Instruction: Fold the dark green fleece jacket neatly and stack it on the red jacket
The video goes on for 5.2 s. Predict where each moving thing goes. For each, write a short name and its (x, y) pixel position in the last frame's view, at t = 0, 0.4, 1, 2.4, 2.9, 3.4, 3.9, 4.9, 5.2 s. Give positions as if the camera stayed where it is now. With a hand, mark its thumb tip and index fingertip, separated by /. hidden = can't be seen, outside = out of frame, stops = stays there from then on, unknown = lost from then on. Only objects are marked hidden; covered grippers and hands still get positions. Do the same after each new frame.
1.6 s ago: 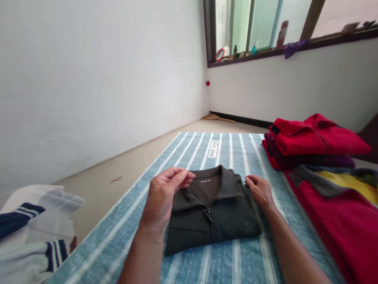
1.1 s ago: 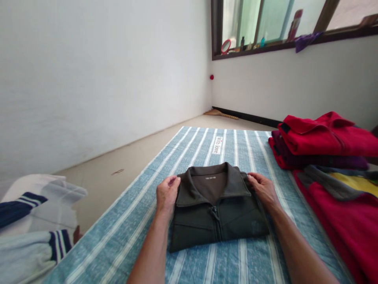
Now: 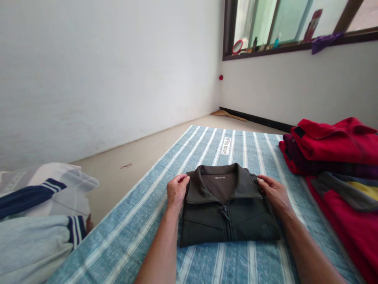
left hand: (189, 177)/(189, 176) (188, 178)/(189, 179) (190, 178)/(189, 179) (192, 176)/(191, 178) (224, 210)/(220, 213) (218, 209)/(222, 213) (226, 215)/(228, 209) (229, 225)/(227, 228) (226, 226)/(228, 233)

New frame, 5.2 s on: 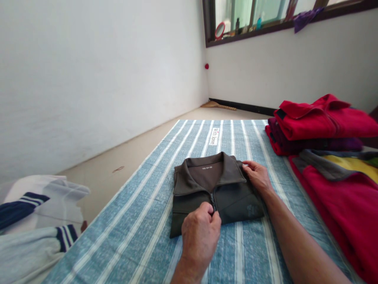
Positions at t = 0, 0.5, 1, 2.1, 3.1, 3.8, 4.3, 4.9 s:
left hand: (213, 214)/(214, 221) (213, 213)/(212, 222) (216, 217)/(214, 222) (215, 215)/(212, 224) (213, 207)/(212, 210) (214, 206)/(214, 207) (211, 208)/(213, 209) (211, 208)/(214, 206)

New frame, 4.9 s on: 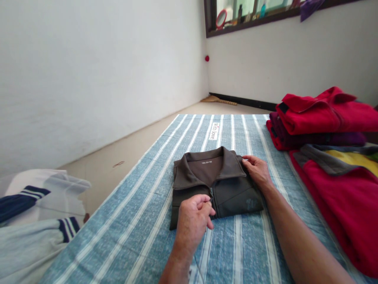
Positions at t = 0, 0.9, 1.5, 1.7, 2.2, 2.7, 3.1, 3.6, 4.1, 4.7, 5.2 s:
left hand: (210, 202)/(212, 200) (208, 204)/(211, 203) (210, 204)/(211, 204) (210, 203)/(211, 207) (211, 201)/(212, 207) (211, 200)/(213, 204) (211, 201)/(211, 209) (209, 204)/(210, 210) (208, 206)/(211, 210) (210, 208)/(213, 209) (211, 211)/(213, 215)

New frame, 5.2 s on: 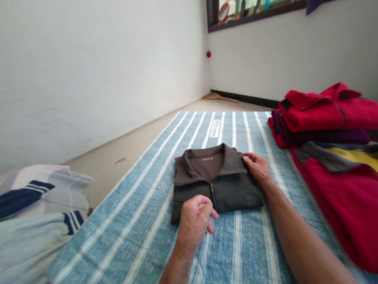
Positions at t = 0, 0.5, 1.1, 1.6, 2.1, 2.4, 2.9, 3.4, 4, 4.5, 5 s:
left hand: (211, 206)/(214, 210) (211, 206)/(213, 210) (217, 207)/(217, 206) (218, 210)/(219, 203) (219, 209)/(220, 201) (218, 210)/(220, 203) (200, 188)/(200, 185) (186, 174)/(186, 173) (185, 176)/(186, 175) stops
right hand: (242, 157)/(241, 156) (242, 157)/(241, 156) (242, 157)/(241, 155) (242, 157)/(241, 155) (242, 157)/(241, 156) (242, 157)/(241, 156) (242, 157)/(241, 156) (242, 157)/(241, 156) (240, 158)/(241, 155) (237, 167)/(240, 155) (238, 167)/(240, 155)

